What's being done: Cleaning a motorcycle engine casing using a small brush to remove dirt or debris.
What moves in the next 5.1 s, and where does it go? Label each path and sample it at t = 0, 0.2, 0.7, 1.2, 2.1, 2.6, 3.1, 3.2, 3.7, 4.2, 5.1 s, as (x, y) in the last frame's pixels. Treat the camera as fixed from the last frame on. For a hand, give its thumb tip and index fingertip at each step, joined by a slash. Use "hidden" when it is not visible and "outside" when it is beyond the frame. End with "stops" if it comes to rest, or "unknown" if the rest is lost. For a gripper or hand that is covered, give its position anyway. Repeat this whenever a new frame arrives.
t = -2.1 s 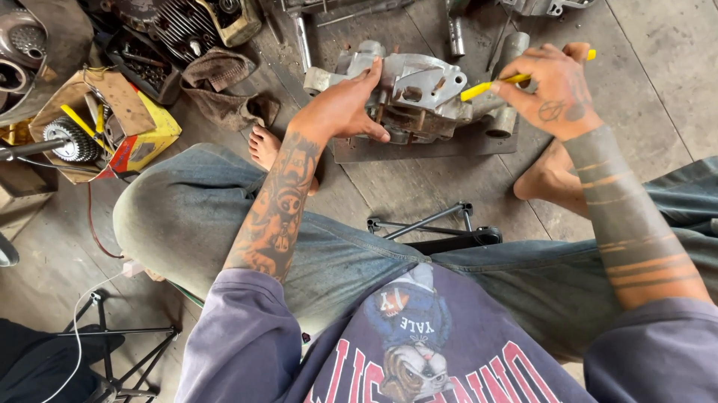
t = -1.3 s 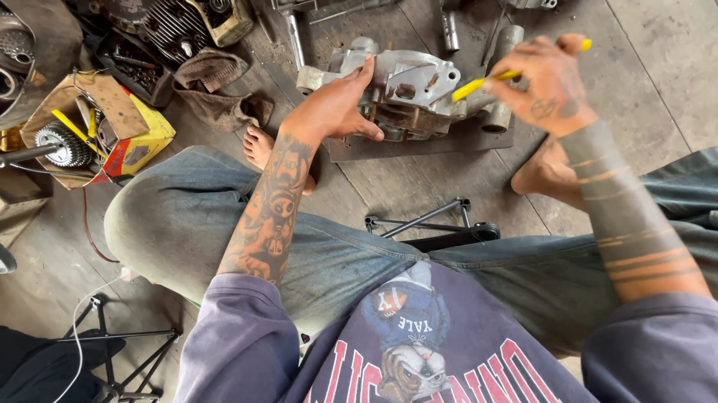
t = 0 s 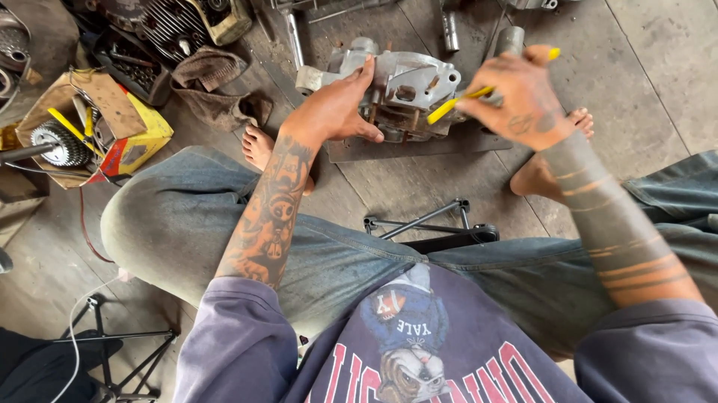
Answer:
small yellow brush: (492, 87) (501, 88) (516, 75) (516, 72) (555, 59) (500, 62) (503, 41) (507, 37) (508, 38) (510, 54) (514, 48)
right hand: (463, 103)/(477, 100) (469, 99)/(483, 97) (475, 94)/(489, 93) (476, 93)/(490, 90) (514, 76)/(528, 76) (476, 86)/(489, 79) (475, 77)/(493, 69) (477, 72)/(491, 62) (476, 78)/(500, 70) (478, 89)/(499, 87) (483, 85)/(509, 75)

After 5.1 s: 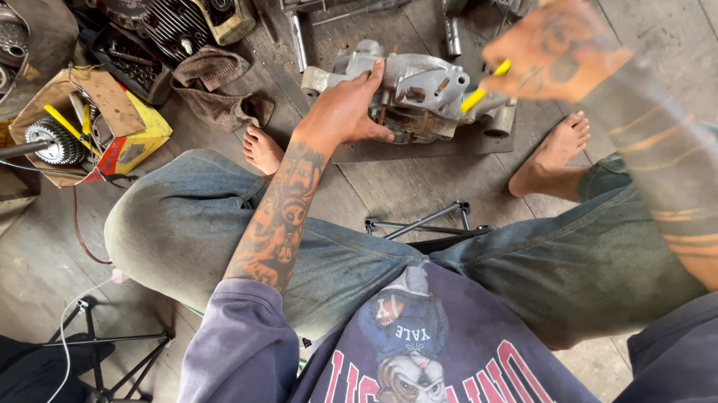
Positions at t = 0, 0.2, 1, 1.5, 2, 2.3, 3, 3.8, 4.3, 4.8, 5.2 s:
small yellow brush: (521, 53) (520, 59) (517, 50) (511, 54) (509, 61) (494, 70) (512, 57) (491, 81) (514, 70) (514, 74) (514, 96)
left hand: (386, 142)/(378, 58) (386, 142)/(378, 60) (386, 142)/(379, 59) (388, 142)/(378, 59) (387, 142)/(378, 58) (388, 142)/(379, 58) (387, 141)/(378, 60) (397, 115)/(379, 62) stops
right hand: (487, 89)/(513, 79) (492, 87)/(505, 76) (512, 48)/(506, 49) (482, 89)/(490, 68) (484, 88)/(498, 78) (473, 97)/(481, 76) (489, 82)/(501, 61) (470, 104)/(477, 91) (487, 90)/(507, 76) (487, 94)/(504, 93) (482, 110)/(496, 104)

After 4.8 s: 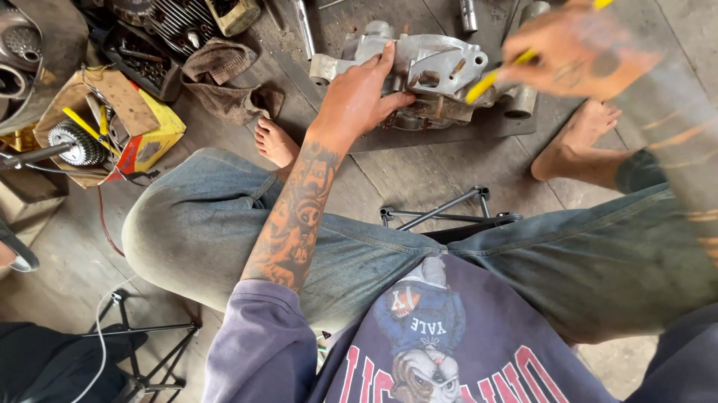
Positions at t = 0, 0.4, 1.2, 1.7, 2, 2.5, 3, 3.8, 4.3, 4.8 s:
small yellow brush: (535, 52) (535, 76) (558, 57) (554, 61) (548, 71) (548, 68) (549, 64) (550, 65) (545, 68) (540, 70)
right hand: (505, 76)/(523, 73) (499, 94)/(515, 87) (522, 70)/(539, 65) (516, 74)/(533, 68) (511, 80)/(530, 76) (512, 79)/(529, 74) (511, 75)/(528, 69) (513, 73)/(533, 67) (509, 78)/(529, 71) (505, 79)/(527, 76)

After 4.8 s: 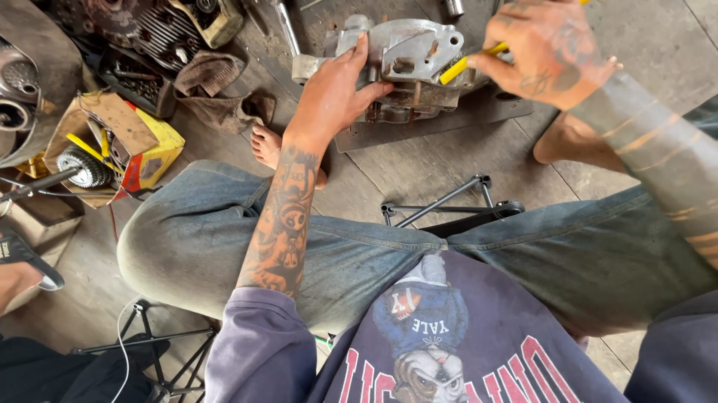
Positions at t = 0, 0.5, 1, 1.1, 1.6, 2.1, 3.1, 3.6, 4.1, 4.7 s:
small yellow brush: (513, 41) (511, 40) (537, 24) (516, 43) (493, 36) (498, 42) (498, 54) (491, 66) (503, 42) (506, 18)
left hand: (388, 90)/(363, 37) (385, 90)/(362, 39) (384, 94)/(362, 40) (384, 94)/(363, 42) (389, 94)/(372, 40) (393, 93)/(374, 40) (388, 88)/(368, 41) (388, 89)/(368, 41) (380, 80)/(356, 32) (375, 79)/(346, 30)
right hand: (478, 57)/(500, 50) (479, 50)/(499, 41) (487, 52)/(497, 46) (481, 60)/(497, 54) (471, 56)/(495, 60) (464, 61)/(487, 66) (467, 61)/(488, 59) (466, 67)/(486, 59) (458, 56)/(482, 48) (456, 51)/(479, 35)

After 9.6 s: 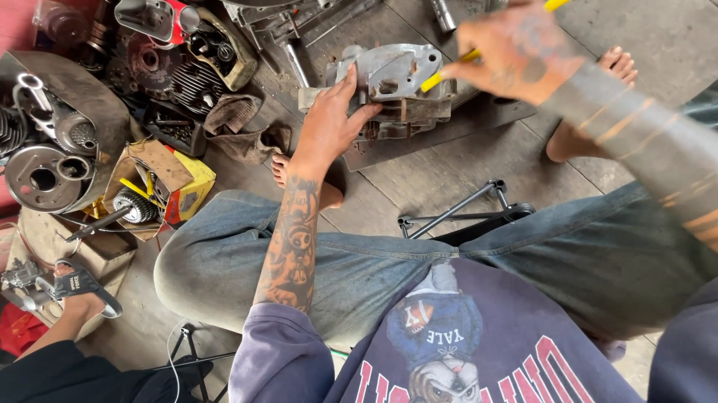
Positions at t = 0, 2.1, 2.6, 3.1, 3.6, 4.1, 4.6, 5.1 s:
small yellow brush: (491, 46) (571, 24) (452, 185) (427, 167) (421, 154) (422, 168) (423, 164) (423, 148)
left hand: (377, 107)/(354, 66) (387, 129)/(355, 73) (382, 143)/(373, 84) (383, 142)/(378, 81) (381, 139)/(377, 77) stops
right hand: (450, 72)/(475, 58) (560, 55)/(557, 51) (460, 200)/(453, 157) (432, 170)/(435, 143) (425, 161)/(428, 135) (423, 170)/(421, 150) (425, 170)/(418, 153) (426, 161)/(418, 144)

